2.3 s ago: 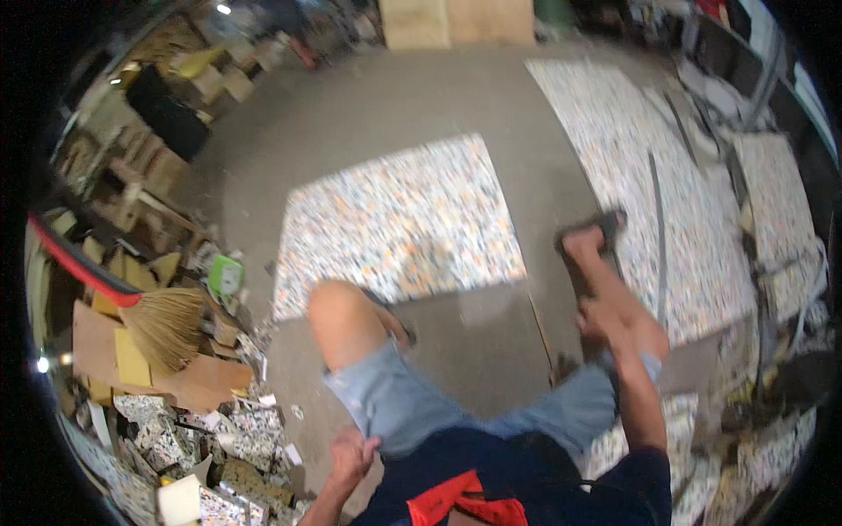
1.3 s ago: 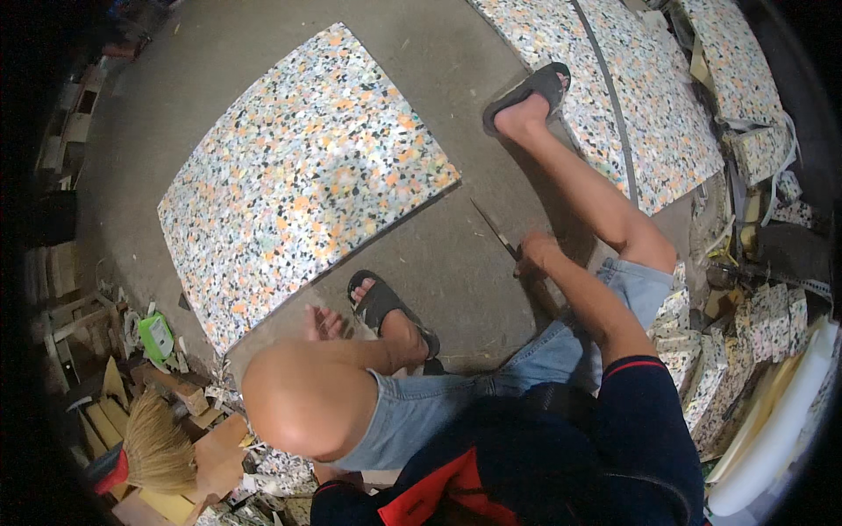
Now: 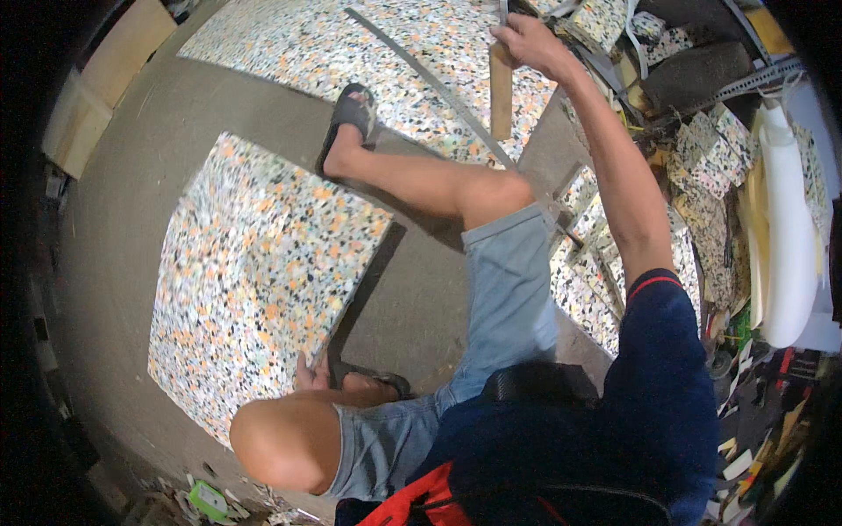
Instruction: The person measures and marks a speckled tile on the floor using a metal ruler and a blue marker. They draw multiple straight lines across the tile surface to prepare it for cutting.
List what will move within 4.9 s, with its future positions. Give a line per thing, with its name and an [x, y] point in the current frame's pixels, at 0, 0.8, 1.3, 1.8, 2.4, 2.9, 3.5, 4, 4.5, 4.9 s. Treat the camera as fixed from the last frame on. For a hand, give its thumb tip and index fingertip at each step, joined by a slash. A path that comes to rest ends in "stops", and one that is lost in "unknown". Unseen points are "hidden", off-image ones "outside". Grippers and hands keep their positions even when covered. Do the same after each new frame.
speckled rectangular foam tile: [257, 283] [273, 282] [252, 295] stops
long knife with wooden handle: [501, 50] [497, 109] stops
long metal ruler: [441, 89] [475, 128] [474, 62] [242, 277] [222, 399] [237, 361] [303, 322] [317, 314] [319, 318] [309, 325]
blue marker pen: hidden [505, 269] hidden hidden hidden [529, 209] [458, 64] [347, 249] [357, 253] [357, 270]
left hand: [317, 359]/[304, 350] [365, 388]/[355, 386] [202, 416]/[192, 415] [201, 367]/[166, 357] [224, 446]/[233, 459] [233, 424]/[234, 439] [280, 349]/[276, 361] [292, 349]/[290, 363] [299, 352]/[292, 362] [311, 347]/[290, 345]
right hand: [489, 32]/[497, 38] [529, 200]/[533, 190] [535, 139]/[553, 136] [427, 224]/[451, 183] [483, 225]/[481, 215] [521, 205]/[523, 197] [485, 52]/[465, 44] [352, 264]/[341, 248] [362, 262]/[350, 250] [369, 281]/[349, 268]

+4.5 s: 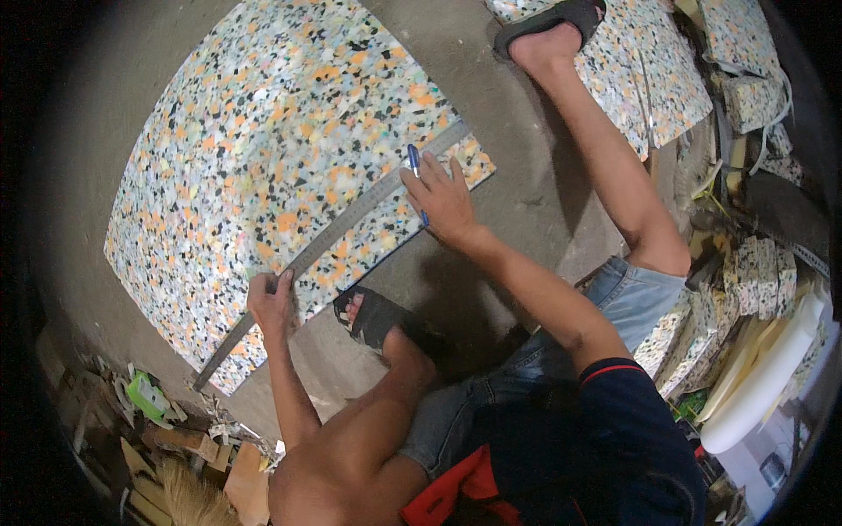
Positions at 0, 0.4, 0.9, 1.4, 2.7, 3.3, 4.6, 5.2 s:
long metal ruler: [326, 238] [314, 250] [319, 245] [319, 245] [323, 248] [323, 248] [315, 260] [303, 270]
blue marker pen: [418, 184] [415, 211] [399, 245] [401, 123] [396, 144] [391, 149] [394, 150] [326, 214]
small blue pen cap: hidden hidden [387, 279] [286, 321] [285, 299] [288, 298] [292, 298] [299, 287]
left hand: [288, 274]/[275, 284] [308, 278]/[281, 270] [392, 288]/[384, 284] [302, 315]/[280, 309] [293, 291]/[273, 286] [293, 291]/[274, 285] [299, 292]/[284, 291] [305, 283]/[287, 282]
right hand: [414, 192]/[404, 171] [419, 224]/[398, 198] [378, 268]/[389, 276] [395, 138]/[398, 137] [389, 163]/[392, 163] [386, 165]/[392, 168] [391, 162]/[395, 163] [334, 214]/[335, 212]

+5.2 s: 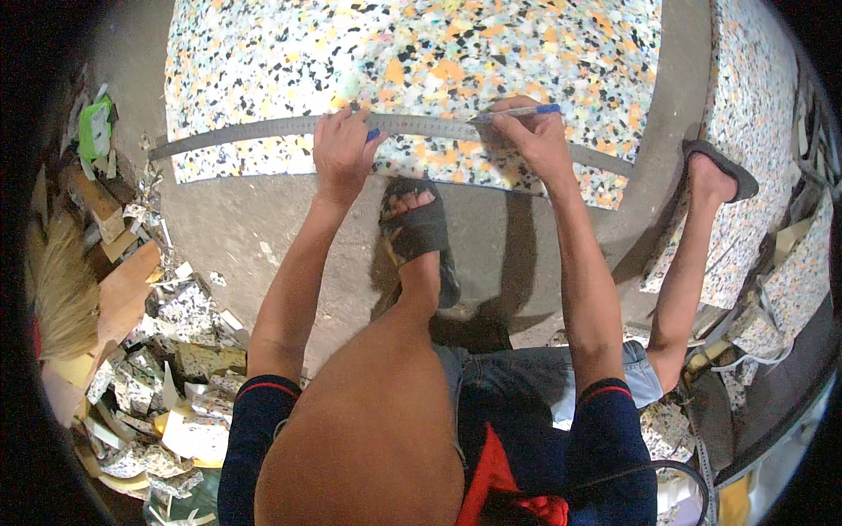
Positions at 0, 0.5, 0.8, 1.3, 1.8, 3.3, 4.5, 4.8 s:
long metal ruler: [395, 125] [390, 125] [393, 125] [390, 125] [398, 131] outside outside outside
blue marker pen: [516, 113] [496, 109] [493, 110] [495, 108] [519, 103] outside outside outside
small blue pen cap: [372, 135] [375, 137] [375, 137] [375, 138] [371, 132] outside stops
left hand: [381, 138]/[368, 120] [384, 140]/[368, 118] [385, 139]/[368, 115] [385, 138]/[367, 116] [387, 136]/[365, 127] outside outside outside
right hand: [496, 114]/[494, 113] [475, 112]/[472, 109] [473, 113]/[470, 110] [474, 109]/[471, 108] [501, 101]/[495, 95] outside outside outside

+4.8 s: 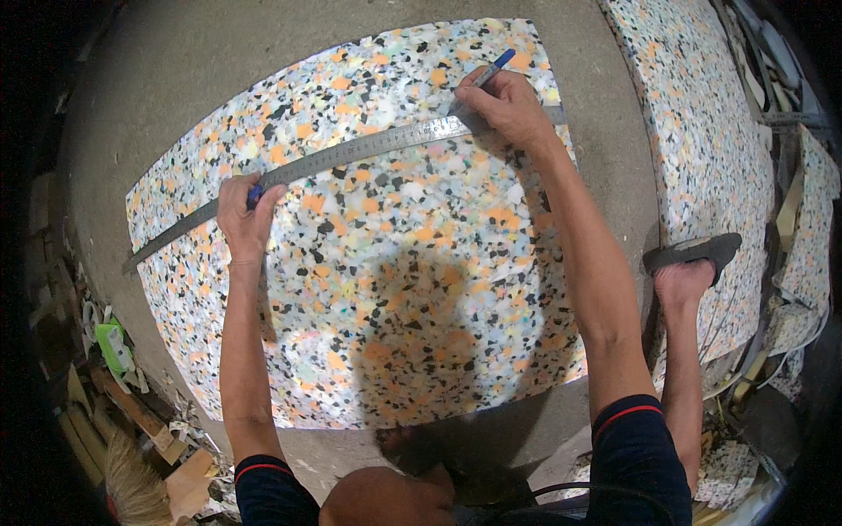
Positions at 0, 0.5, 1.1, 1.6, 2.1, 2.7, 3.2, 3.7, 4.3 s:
long metal ruler: [335, 156] [332, 157] [311, 163] [295, 172] [287, 174] [287, 175] [290, 174] [354, 258] [449, 225]
blue marker pen: [483, 78] [485, 77] [499, 73] [379, 101] [361, 108] [361, 108] [369, 99] [517, 262] [486, 396]
small blue pen cap: [254, 196] [254, 196] [262, 190] [268, 190] [269, 189] [270, 189] [271, 188] [325, 266] [415, 171]
left hand: [283, 187]/[257, 179] [281, 188]/[256, 178] [289, 187]/[263, 177] [295, 187]/[268, 179] [296, 187]/[271, 179] [298, 186]/[272, 184] [298, 185]/[272, 182] [339, 269]/[314, 262] [445, 207]/[418, 151]
right hand: [460, 92]/[459, 99] [459, 87]/[458, 93] [473, 78]/[471, 77] [357, 116]/[359, 115] [340, 124]/[345, 128] [342, 123]/[344, 126] [344, 108]/[346, 104] [506, 264]/[504, 239] [478, 380]/[498, 363]

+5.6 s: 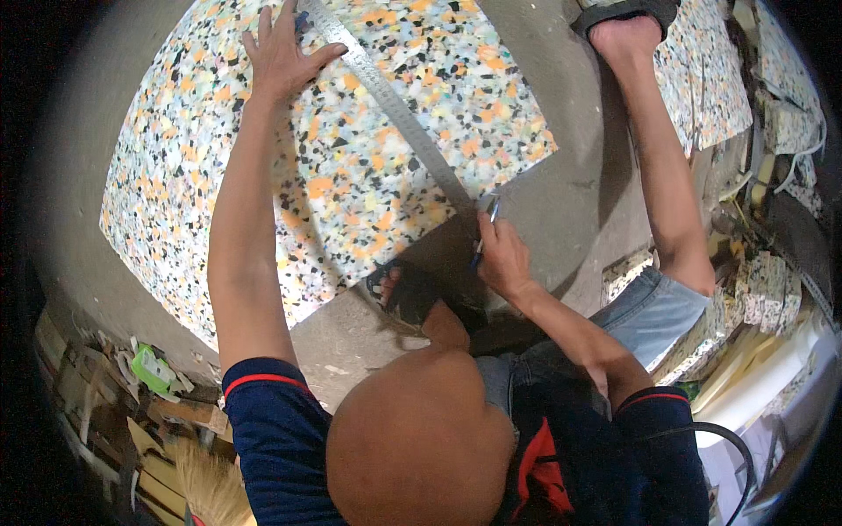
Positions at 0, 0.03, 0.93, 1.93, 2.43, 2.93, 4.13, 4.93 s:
long metal ruler: [375, 82] [374, 82] [359, 47] [364, 45] [393, 91] [388, 87] [346, 32] [367, 69]
blue marker pen: [487, 226] [486, 226] [494, 123] outside [479, 194] [494, 173] outside [488, 193]
small blue pen cap: [301, 21] [303, 22] [321, 24] [326, 22] hidden hidden [326, 25] [302, 20]
left hand: [337, 54]/[295, 0] [337, 54]/[296, 0] [357, 56]/[311, 24] [362, 54]/[315, 18] [343, 51]/outside [345, 51]/outside [364, 60]/[316, 28] [346, 53]/[291, 4]
right hand: [483, 246]/[481, 213] [484, 247]/[481, 214] [468, 117]/[467, 91] outside [488, 202]/[477, 182] [485, 181]/[486, 176] outside [487, 188]/[480, 177]

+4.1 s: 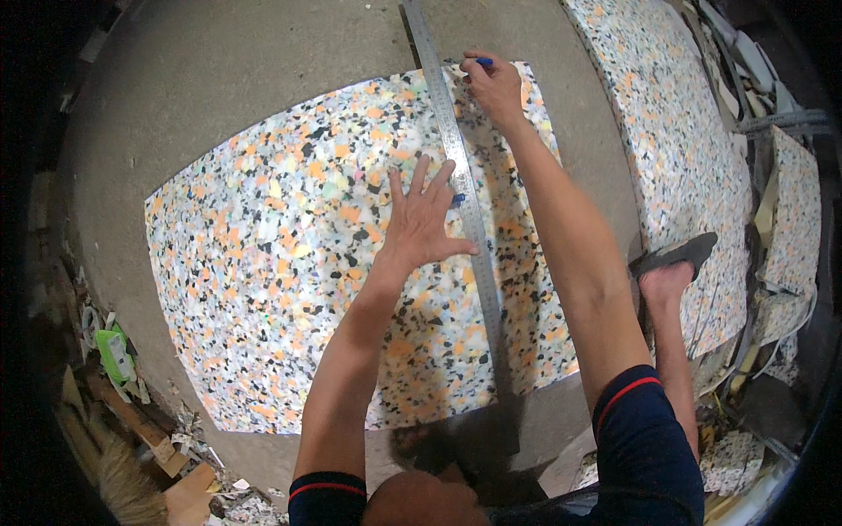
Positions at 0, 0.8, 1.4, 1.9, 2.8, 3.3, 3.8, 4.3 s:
speckled rectangular foam tile: [362, 252] [362, 252] [365, 243] [381, 262] [392, 261] stops
long metal ruler: [471, 217] [473, 260] [479, 235] [583, 250] [421, 240] [415, 243] [437, 278] [433, 282]
blue marker pen: [476, 64] [532, 399] [511, 366] [610, 387] [487, 371] [487, 374] [508, 399] [494, 405]
small blue pen cap: [458, 200] [443, 185] [419, 329] [403, 437] [369, 178] stops
left hand: [476, 253]/[446, 196] [463, 237]/[441, 162] [397, 414]/[391, 402] [413, 434]/[409, 421] [398, 209]/[358, 154] [395, 212]/[355, 158] stops
right hand: [465, 63]/[464, 60] [533, 396]/[530, 386] [504, 374]/[523, 359] [583, 379]/[596, 364] [475, 365]/[489, 345] [476, 370]/[490, 348] [495, 400]/[511, 379] [492, 407]/[498, 378]

